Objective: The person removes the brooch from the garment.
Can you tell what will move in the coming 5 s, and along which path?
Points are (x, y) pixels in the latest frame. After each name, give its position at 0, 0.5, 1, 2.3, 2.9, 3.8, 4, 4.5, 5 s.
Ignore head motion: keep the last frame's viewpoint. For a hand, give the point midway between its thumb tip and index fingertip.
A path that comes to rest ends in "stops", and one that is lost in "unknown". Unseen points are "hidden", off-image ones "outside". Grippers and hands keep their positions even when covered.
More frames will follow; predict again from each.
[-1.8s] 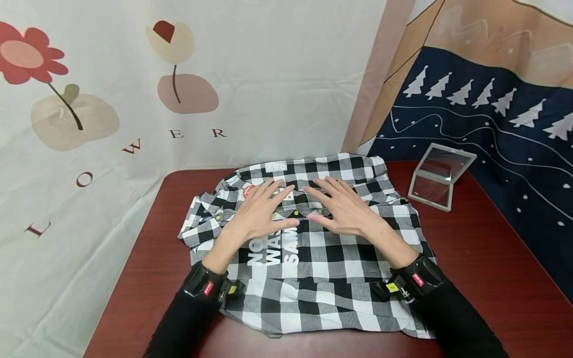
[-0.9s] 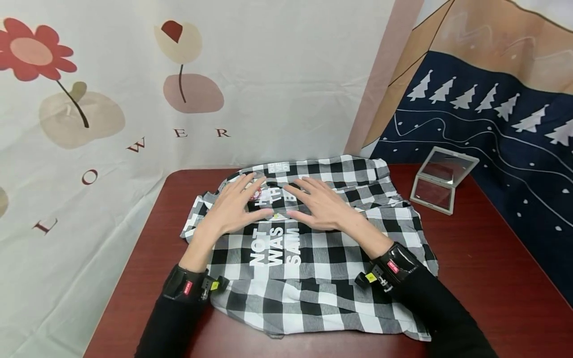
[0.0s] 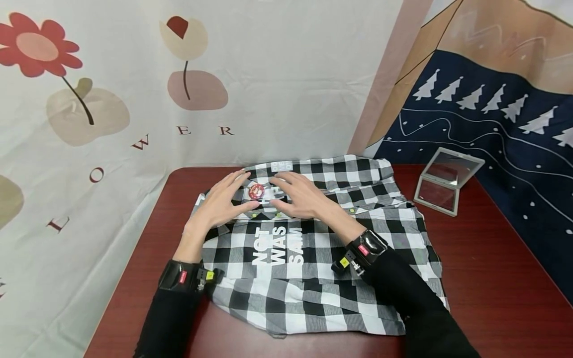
right hand: (271, 190) (261, 190) (255, 193) (254, 194) (254, 187) (254, 183) stops

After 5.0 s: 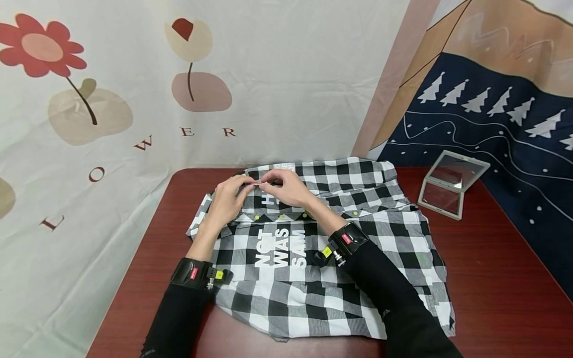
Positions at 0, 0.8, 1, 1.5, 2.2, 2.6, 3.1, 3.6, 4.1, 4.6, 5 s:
left hand: (255, 185) (253, 185) (254, 185) (254, 185) (255, 179) stops
right hand: (261, 184) (263, 184) (263, 185) (262, 186) (264, 184) (266, 182) (267, 180) (267, 180) (267, 180) (266, 176) (266, 172)

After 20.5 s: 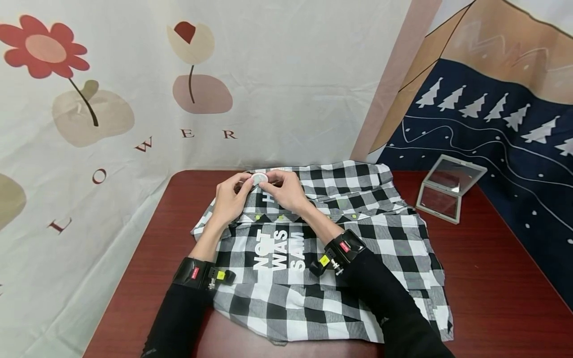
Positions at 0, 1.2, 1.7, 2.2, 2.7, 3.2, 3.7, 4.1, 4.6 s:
round red and white brooch: (259, 179) (258, 179) (258, 180) (259, 179) (260, 176) (260, 177) (263, 178) (267, 178) (282, 174)
left hand: (253, 178) (253, 178) (253, 179) (253, 179) (254, 181) (258, 188) (258, 189) (255, 190) (252, 191)
right hand: (260, 183) (264, 178) (264, 179) (264, 180) (266, 176) (267, 177) (267, 179) (273, 178) (287, 175)

